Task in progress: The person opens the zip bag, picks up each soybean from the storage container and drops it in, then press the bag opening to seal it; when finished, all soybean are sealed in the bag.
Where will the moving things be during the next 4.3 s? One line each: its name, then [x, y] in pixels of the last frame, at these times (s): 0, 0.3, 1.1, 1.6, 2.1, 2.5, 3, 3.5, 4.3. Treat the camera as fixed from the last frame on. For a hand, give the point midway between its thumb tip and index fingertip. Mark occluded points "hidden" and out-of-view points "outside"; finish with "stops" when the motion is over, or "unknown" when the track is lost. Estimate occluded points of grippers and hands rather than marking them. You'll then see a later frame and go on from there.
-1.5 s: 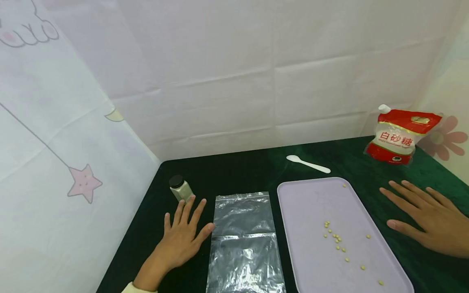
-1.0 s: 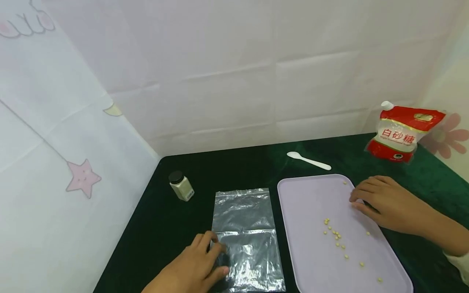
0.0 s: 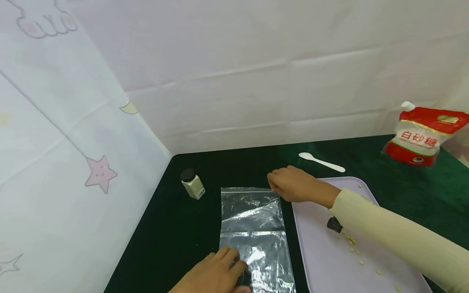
clear zip bag: [255, 240] [257, 246] [258, 249] [256, 252] [263, 246] [259, 245] stops
right hand: [269, 191] [276, 198] [265, 202] [252, 205] [262, 188] [260, 192] [261, 194] [284, 178] [353, 184]

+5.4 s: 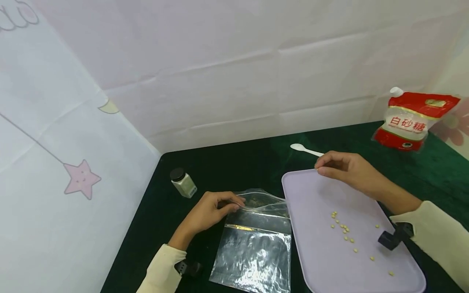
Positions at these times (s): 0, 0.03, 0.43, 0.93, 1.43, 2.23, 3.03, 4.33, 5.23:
yellow soybean: [316, 168] [311, 170] [265, 193] [253, 207] [253, 207] hidden hidden hidden hidden
right hand: [313, 171] [308, 173] [262, 194] [275, 183] [331, 200] [327, 212] [327, 211] [270, 186] [327, 216]

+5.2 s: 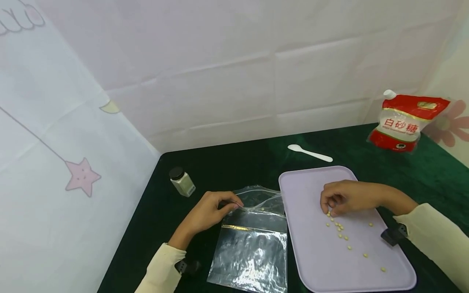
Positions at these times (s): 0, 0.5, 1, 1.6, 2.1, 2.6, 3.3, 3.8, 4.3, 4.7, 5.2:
yellow soybean: [328, 213] [287, 188] [263, 209] [263, 209] [263, 209] [263, 209] hidden hidden hidden hidden hidden
yellow soybean: [329, 216] [329, 216] [329, 216] [327, 214] [325, 212] [280, 191] hidden hidden hidden hidden hidden
yellow soybean: [332, 219] [332, 219] [332, 219] [332, 219] [332, 219] [332, 219] [332, 219] [332, 219] [331, 219] [330, 220] [320, 212]
right hand: [322, 213] [285, 189] [269, 188] [321, 215] [318, 211] [278, 191] [274, 183] [313, 209] [323, 220] [323, 220] [314, 211]

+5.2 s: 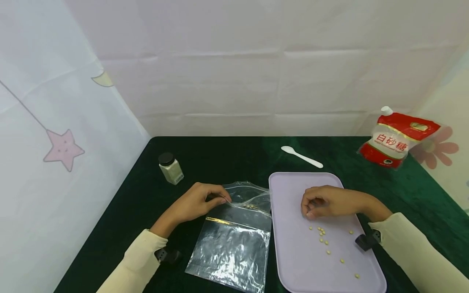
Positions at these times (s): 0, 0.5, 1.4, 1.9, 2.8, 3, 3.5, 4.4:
yellow soybean: [306, 216] [268, 191] hidden hidden hidden hidden hidden hidden
yellow soybean: [310, 228] [310, 228] [310, 228] [310, 228] [269, 191] [261, 187] hidden hidden
right hand: [300, 214] [265, 193] [273, 192] [303, 228] [266, 192] [257, 187] [279, 195] [310, 226]

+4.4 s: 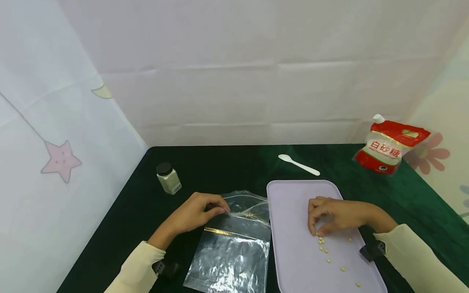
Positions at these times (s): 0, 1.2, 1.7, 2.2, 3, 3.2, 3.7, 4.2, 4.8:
yellow soybean: [320, 238] [320, 238] [320, 238] [321, 238] [290, 210] [274, 200] hidden hidden hidden
right hand: [308, 233] [262, 194] [309, 234] [315, 239] [287, 212] [270, 202] [253, 192] [284, 208] [316, 239]

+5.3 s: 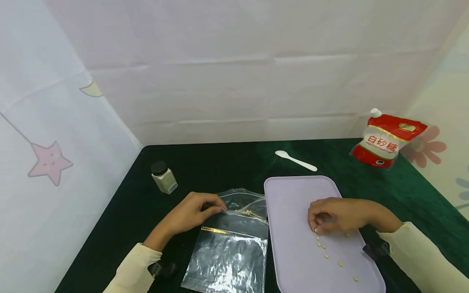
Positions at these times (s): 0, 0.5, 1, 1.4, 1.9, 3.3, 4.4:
yellow soybean: [315, 230] [279, 193] [255, 191] hidden hidden hidden hidden
yellow soybean: [317, 238] [317, 238] [317, 238] [317, 238] [317, 238] [293, 208] hidden
right hand: [309, 230] [276, 196] [252, 191] [262, 193] [307, 230] [288, 209] [269, 189]

